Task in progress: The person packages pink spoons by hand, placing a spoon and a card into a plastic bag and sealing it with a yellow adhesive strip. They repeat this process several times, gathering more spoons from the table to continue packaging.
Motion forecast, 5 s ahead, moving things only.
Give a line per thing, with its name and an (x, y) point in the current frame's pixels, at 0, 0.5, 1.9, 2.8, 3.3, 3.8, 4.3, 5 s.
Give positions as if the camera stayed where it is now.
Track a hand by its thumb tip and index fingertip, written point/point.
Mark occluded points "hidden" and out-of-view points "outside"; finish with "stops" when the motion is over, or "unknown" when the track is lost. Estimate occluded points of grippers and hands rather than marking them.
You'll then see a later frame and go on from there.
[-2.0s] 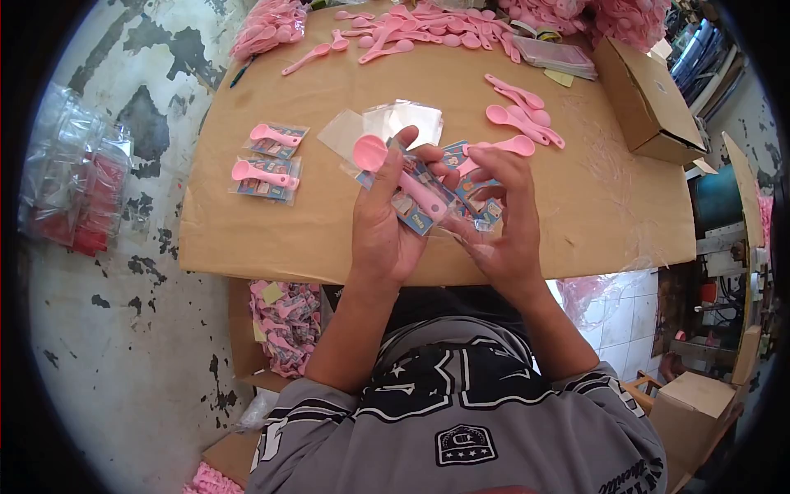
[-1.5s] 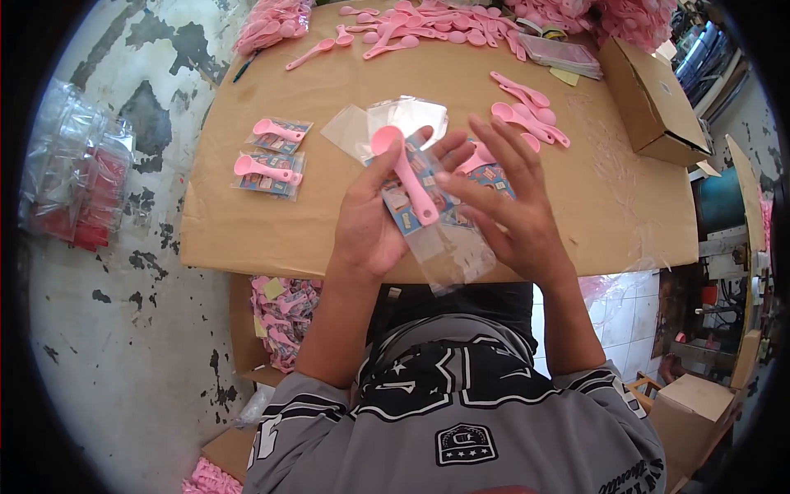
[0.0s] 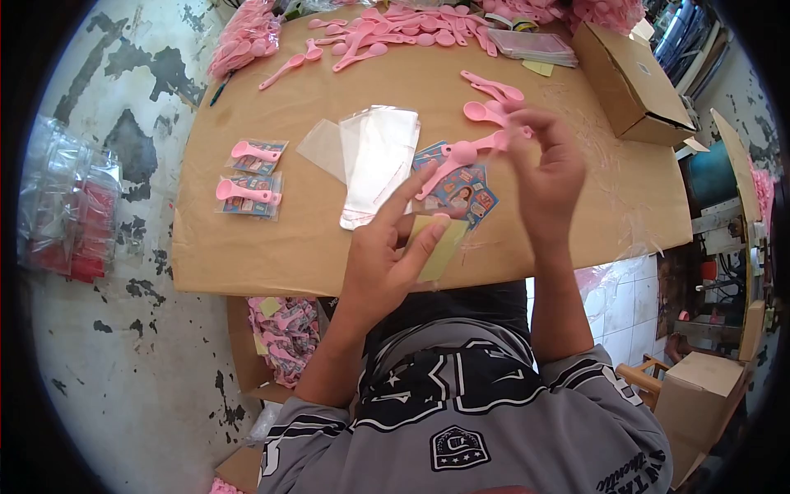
bagged pink spoon with card: (438, 245) (418, 222) (378, 201) (250, 153) stops
clear plastic bag: hidden hidden hidden (380, 175) (411, 210) (357, 199) (328, 212) (311, 159)
blue picture card: hidden hidden (449, 199) (466, 188) (469, 183) (464, 177) (468, 176) (482, 167)
left hand: (443, 222)/(431, 169) (404, 198)/(407, 181) (362, 213)/(367, 188) (373, 187)/(369, 182) (390, 233)/(395, 220) (342, 195)/(331, 193) (322, 198)/(317, 196) (297, 181)/(293, 177)
right hand: (512, 131)/(512, 119) (441, 195)/(432, 188) (469, 176)/(466, 151) (469, 199)/(483, 163) (477, 165)/(459, 184) (473, 176)/(472, 172) (483, 167)/(482, 160) (496, 164)/(497, 148)

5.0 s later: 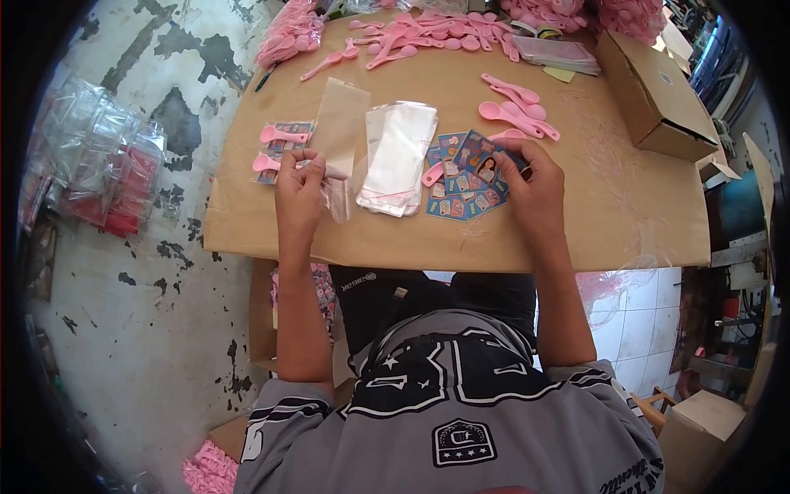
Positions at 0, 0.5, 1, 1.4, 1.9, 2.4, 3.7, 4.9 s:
clear plastic bag: (337, 142) (333, 151) (325, 153) (346, 136) (377, 161) (384, 145) (370, 154) (328, 158)
blue picture card: (486, 159) (498, 143) (496, 135) (421, 155) (402, 173) (381, 142) (369, 148) (321, 153)
left hand: (322, 160)/(320, 156) (328, 164)/(326, 165) (316, 144)/(317, 138) (345, 128)/(353, 114) (368, 138)/(378, 124) (386, 146)/(397, 131) (352, 138)/(348, 106) (293, 127)/(306, 112)
right hand: (498, 157)/(501, 142) (519, 139)/(516, 140) (512, 140)/(509, 134) (443, 161)/(439, 159) (421, 173)/(418, 173) (416, 153)/(418, 150) (393, 160)/(389, 153) (412, 155)/(421, 130)

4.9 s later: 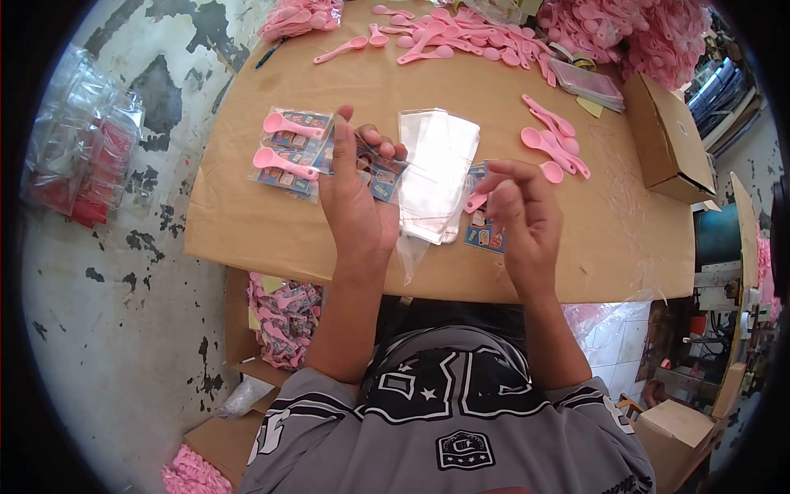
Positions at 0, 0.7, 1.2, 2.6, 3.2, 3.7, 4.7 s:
clear plastic bag: (377, 175) (366, 184) (348, 174) (405, 183) (445, 192) (453, 219) (448, 224)
blue picture card: (365, 165) (352, 174) (330, 166) (398, 179) (445, 192) (451, 226) (448, 227)
pink plastic spoon: (547, 146) (547, 145) (555, 146) (398, 167) (455, 190) (456, 189) (447, 193)
left hand: (337, 129)/(350, 109) (310, 142)/(333, 121) (289, 139)/(311, 119) (378, 138)/(401, 123) (395, 152)/(419, 132) (466, 188)/(456, 140) (452, 194)/(456, 175)
right hand: (487, 192)/(496, 163) (563, 165)/(559, 148) (562, 158)/(565, 151) (471, 252)/(467, 219) (466, 210)/(459, 177) (511, 181)/(528, 149) (563, 170)/(558, 165)

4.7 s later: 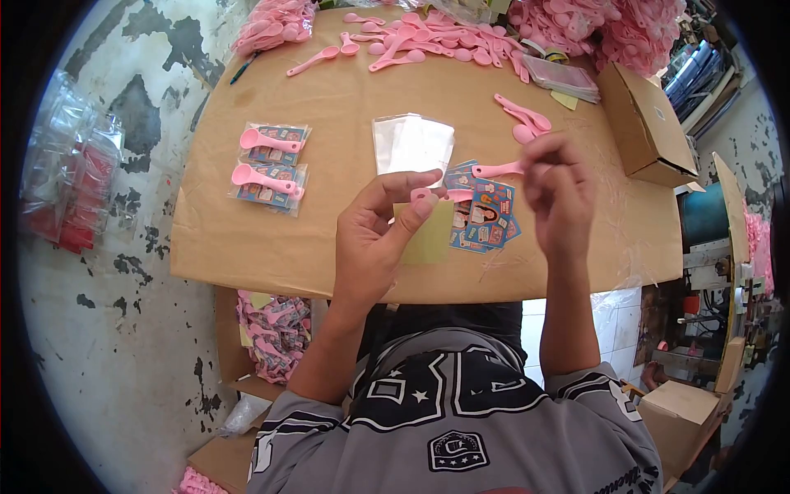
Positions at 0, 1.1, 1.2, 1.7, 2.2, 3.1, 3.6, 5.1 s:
clear plastic bag: (426, 228) (440, 231) (438, 232) (321, 160) (270, 143) stops
blue picture card: (426, 232) (440, 236) (438, 237) (313, 166) (270, 143) stops
pink plastic spoon: (422, 198) (434, 207) (430, 204) (321, 154) (265, 144) stops
clear plastic bag: hidden hidden hidden (415, 181) (415, 181) (346, 164) (385, 190) (402, 207)
blue picture card: hidden hidden hidden (482, 206) (482, 206) (496, 199) (444, 211) (373, 197)
left hand: (428, 199)/(431, 179) (407, 212)/(415, 208) (413, 214)/(417, 202) (324, 175)/(325, 145) (380, 210)/(361, 209) (365, 174)/(367, 161) (395, 179)/(395, 159) (385, 173)/(388, 133)
right hand: (538, 166)/(533, 161) (476, 206)/(467, 207) (462, 210)/(456, 199) (466, 201)/(466, 175) (493, 217)/(524, 207) (498, 216)/(496, 203) (451, 221)/(445, 216) (414, 220)/(436, 220)

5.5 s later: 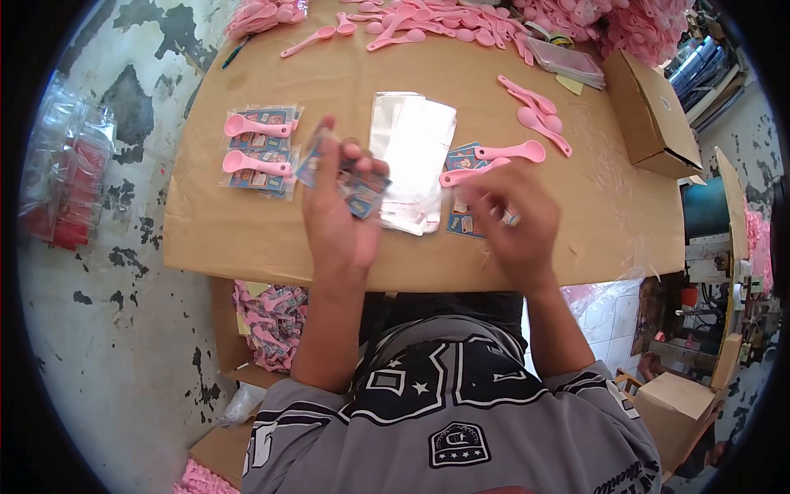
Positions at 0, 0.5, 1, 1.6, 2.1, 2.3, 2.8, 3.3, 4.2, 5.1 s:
clear plastic bag: (355, 180) (355, 189) (332, 179) (412, 186) (395, 196) (392, 201) (475, 218) (453, 208) (463, 226) (422, 221)
blue picture card: (346, 175) (338, 177) (314, 174) (406, 181) (382, 184) (377, 187) (451, 197) (457, 227) (462, 244) (423, 230)
pink plastic spoon: (475, 173) (467, 180) (458, 187) (400, 176) (382, 180) (374, 182) (451, 187) (463, 184) (474, 220) hidden
left hand: (317, 142)/(329, 121) (297, 152)/(318, 123) (266, 156)/(286, 125) (352, 146)/(388, 121) (355, 148)/(384, 130) (348, 150)/(381, 130) (385, 155)/(420, 137) (464, 185)/(460, 146) (463, 221)/(451, 163) (432, 184)/(421, 149)
right hand: (466, 202)/(465, 189) (468, 185)/(449, 162) (512, 185)/(513, 174) (454, 219)/(468, 198) (437, 267)/(424, 255) (467, 216)/(451, 187) (464, 226)/(453, 199) (481, 199)/(504, 138) (537, 138)/(540, 126) (535, 469)/outside

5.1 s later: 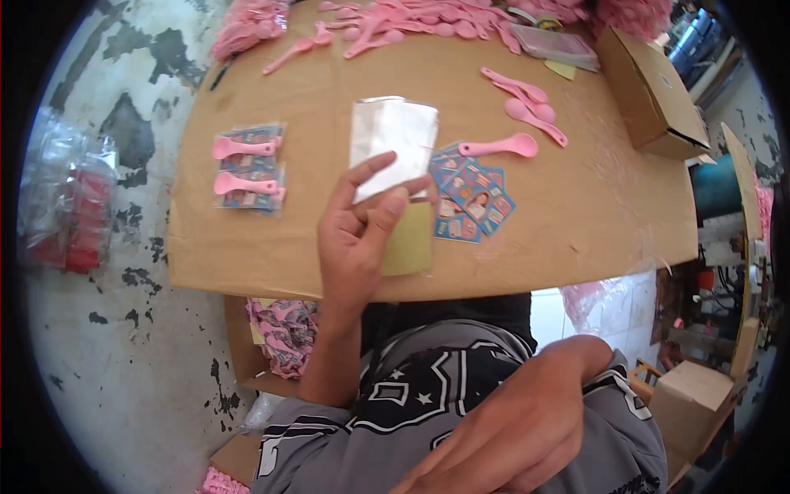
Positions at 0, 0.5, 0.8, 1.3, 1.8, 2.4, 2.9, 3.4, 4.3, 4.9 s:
clear plastic bag: (407, 228) (413, 225) (428, 225) (440, 230) (451, 207) (252, 137) stops
blue picture card: (407, 238) (414, 233) (428, 232) (441, 237) (456, 220) (252, 137) stops
pink plastic spoon: hidden hidden (428, 191) (442, 201) (449, 193) (248, 133) stops
clear plastic bag: hidden hidden hidden hidden hidden (377, 165) (349, 140) (349, 154) (335, 151) (297, 164)
blue picture card: hidden hidden hidden hidden hidden (478, 191) (510, 188) (524, 181) (402, 191) (418, 175)
left hand: (402, 194)/(392, 157) (390, 196)/(394, 163) (403, 199)/(408, 173) (396, 209)/(406, 206) (431, 229)/(428, 174) (339, 182)/(325, 177) (340, 167)/(341, 173) (336, 167)/(345, 172) (329, 174)/(342, 174) (293, 163)/(296, 153)
right hand: outside (477, 222)/(471, 197) (445, 196)/(440, 185) (479, 211)/(462, 208) (457, 204)/(475, 153) (482, 204)/(505, 175) (502, 197)/(509, 188) (535, 179)/(522, 181) (411, 179)/(419, 196) (432, 180)/(432, 183)

